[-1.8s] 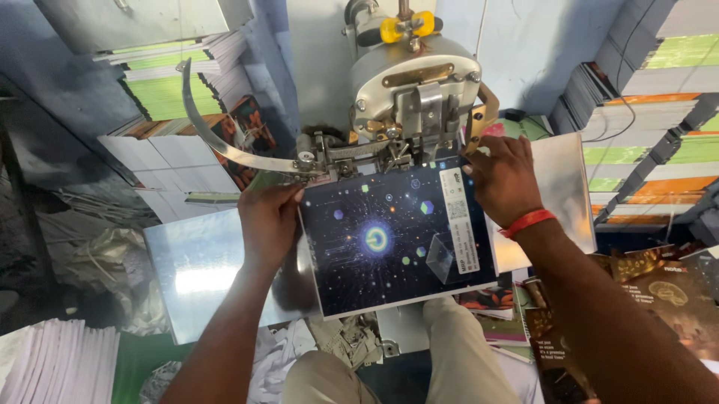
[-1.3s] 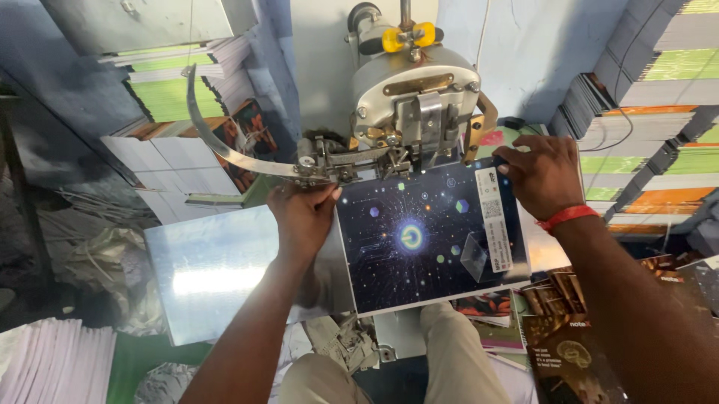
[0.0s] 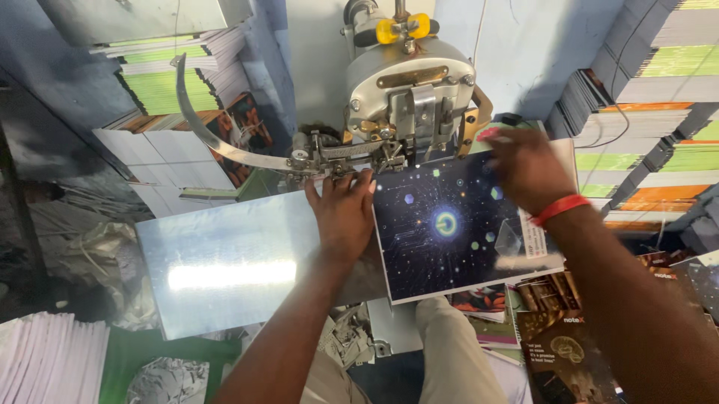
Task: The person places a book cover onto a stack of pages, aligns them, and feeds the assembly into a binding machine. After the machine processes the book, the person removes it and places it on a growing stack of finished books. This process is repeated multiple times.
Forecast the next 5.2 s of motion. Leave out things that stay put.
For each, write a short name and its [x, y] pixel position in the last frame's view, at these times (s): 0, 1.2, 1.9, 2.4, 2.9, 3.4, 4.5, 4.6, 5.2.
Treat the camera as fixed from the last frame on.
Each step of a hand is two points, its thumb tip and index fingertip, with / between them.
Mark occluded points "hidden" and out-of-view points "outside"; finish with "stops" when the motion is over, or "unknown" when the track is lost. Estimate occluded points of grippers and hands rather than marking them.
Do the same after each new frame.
dark blue space-themed notebook: [466, 224] [474, 226] [485, 209] [638, 282] outside outside hidden hidden hidden
left hand: [371, 190]/[369, 173] [385, 199]/[375, 173] [524, 214]/[528, 214] [581, 257]/[591, 244] [688, 335]/[697, 322] [695, 379]/[702, 348] [451, 239]/[448, 209] [424, 242]/[421, 213] [282, 269]/[270, 242]
right hand: [492, 162]/[483, 136] [459, 187]/[470, 160] [549, 221]/[559, 223] [658, 243]/[715, 198] outside outside [489, 260]/[489, 232] [461, 257]/[458, 227] [347, 270]/[335, 248]

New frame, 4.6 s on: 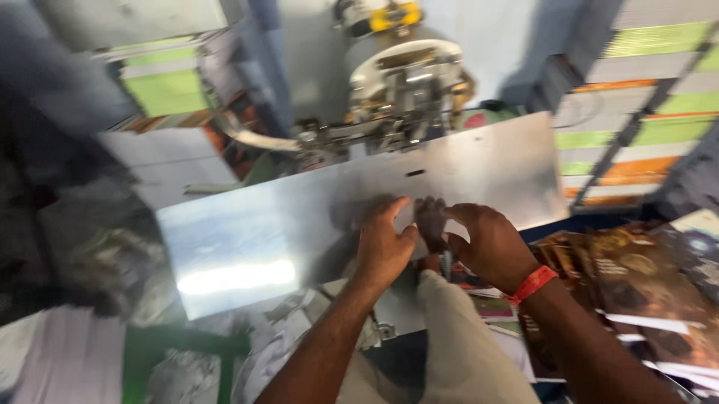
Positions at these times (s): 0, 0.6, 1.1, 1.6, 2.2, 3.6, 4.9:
dark blue space-themed notebook: hidden outside outside outside outside [320, 312] [137, 296]
left hand: [412, 227]/[407, 199] [271, 265]/[257, 239] [133, 341]/[100, 320] [93, 394]/[68, 384] [222, 372]/[210, 369] [269, 319]/[269, 299] [48, 357]/[53, 344]
right hand: [449, 240]/[444, 210] [337, 260]/[324, 239] [275, 285]/[260, 266] [281, 294]/[269, 275] [208, 318]/[202, 324] [398, 268]/[388, 252] [291, 312]/[281, 286]

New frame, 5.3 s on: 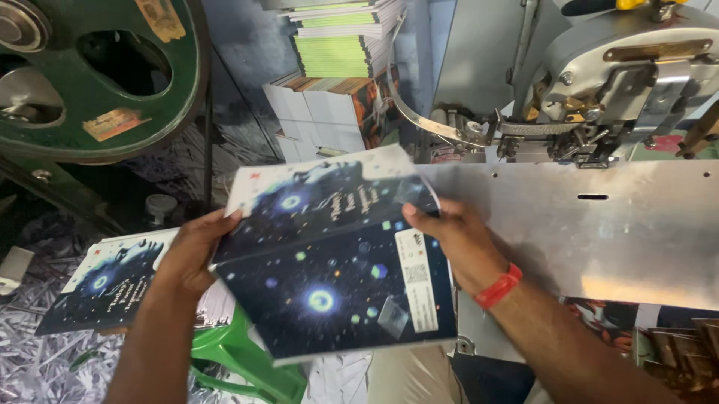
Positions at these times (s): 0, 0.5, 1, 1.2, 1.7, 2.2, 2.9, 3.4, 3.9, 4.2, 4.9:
dark blue space-themed notebook: [335, 258] [387, 230] [399, 231] [405, 231] [413, 230] [419, 230] [417, 230] [412, 231] [404, 232] stops
left hand: [236, 216]/[248, 212] [291, 205]/[295, 202] [318, 156]/[314, 159] [323, 156]/[315, 160] [314, 174]/[315, 169] [322, 182]/[329, 166] [319, 191]/[324, 166] [320, 192]/[319, 168] [319, 188]/[314, 167] [318, 191]/[314, 167] [371, 185]/[369, 169]
right hand: [407, 212]/[396, 212] [450, 192]/[445, 195] [482, 183]/[483, 178] [500, 191]/[508, 176] [429, 212]/[427, 166] [426, 206]/[423, 160] [417, 203]/[414, 159] [415, 205]/[413, 160] [501, 200]/[511, 176] [505, 204]/[507, 185] [478, 207]/[474, 182]

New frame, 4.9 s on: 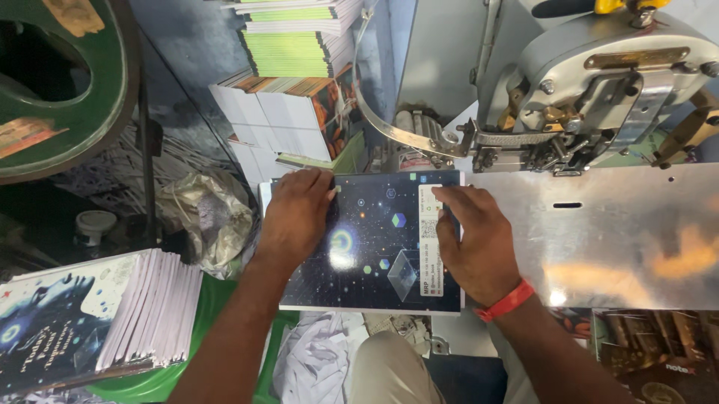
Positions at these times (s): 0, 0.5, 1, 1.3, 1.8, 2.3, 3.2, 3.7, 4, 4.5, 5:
dark blue space-themed notebook: [368, 241] [388, 241] [448, 238] [472, 241] [478, 244] [471, 245] [492, 240] [539, 243] [556, 241] [550, 243] [601, 241]
left hand: [332, 194]/[330, 177] [359, 195]/[350, 174] [425, 196]/[412, 164] [445, 197]/[432, 167] [445, 197]/[435, 168] [439, 200]/[427, 169] [392, 172]/[391, 161] [430, 177]/[432, 164] [449, 176]/[448, 167] [442, 175]/[440, 168] [487, 182]/[482, 169]
right hand: [445, 216]/[439, 191] [516, 228]/[506, 209] [610, 193]/[602, 178] [568, 181]/[569, 173] [573, 185]/[570, 161] [567, 187]/[564, 164] [584, 180]/[586, 164] [637, 178]/[635, 162] [653, 176]/[651, 161] [649, 176]/[647, 165] [587, 191]/[588, 166]

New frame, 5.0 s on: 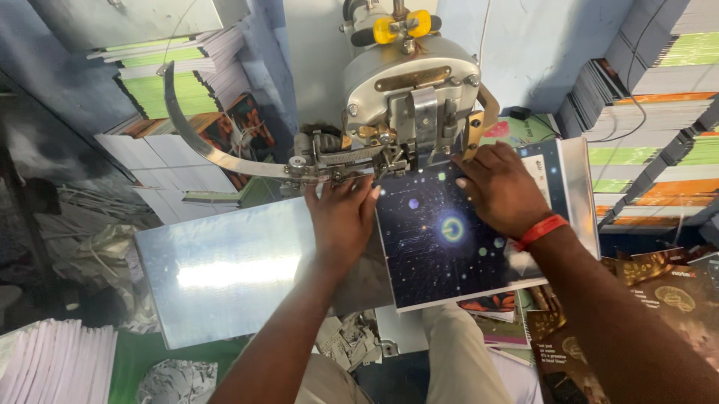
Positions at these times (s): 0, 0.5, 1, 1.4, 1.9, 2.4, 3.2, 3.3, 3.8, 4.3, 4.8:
dark blue space-themed notebook: [472, 227] [483, 226] [487, 225] [517, 210] [545, 236] outside outside outside outside outside hidden
left hand: [376, 190]/[371, 178] [388, 191]/[378, 176] [393, 197]/[381, 174] [447, 240]/[408, 202] [566, 235]/[528, 214] [633, 291]/[641, 280] outside outside outside outside [541, 280]/[523, 210]
right hand: [460, 184]/[457, 161] [470, 181]/[474, 167] [466, 194]/[480, 156] [502, 199]/[525, 184] [582, 277]/[588, 276] outside outside outside outside outside [567, 273]/[601, 236]

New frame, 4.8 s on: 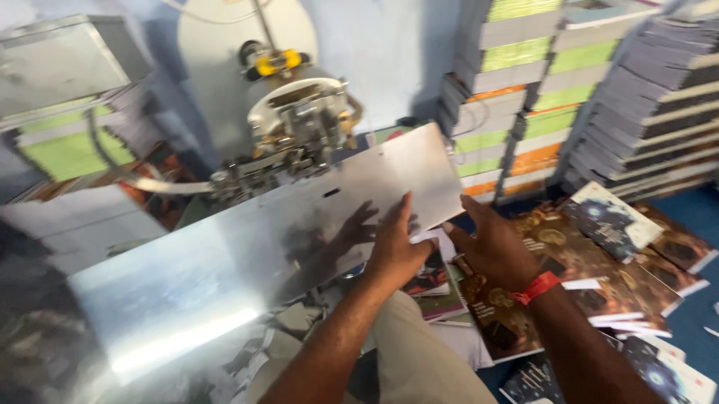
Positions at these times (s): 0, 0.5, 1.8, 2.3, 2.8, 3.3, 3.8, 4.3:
dark blue space-themed notebook: hidden outside outside outside outside outside [26, 334] [57, 335]
left hand: [433, 242]/[409, 192] [297, 262]/[263, 225] outside outside outside outside [204, 361]/[185, 340] [206, 303]/[196, 285]
right hand: [448, 230]/[465, 198] [319, 258]/[317, 237] [203, 339]/[195, 321] [215, 339]/[205, 319] [220, 348]/[206, 323] [235, 324]/[225, 301] [197, 253]/[191, 226] [282, 247]/[271, 232]

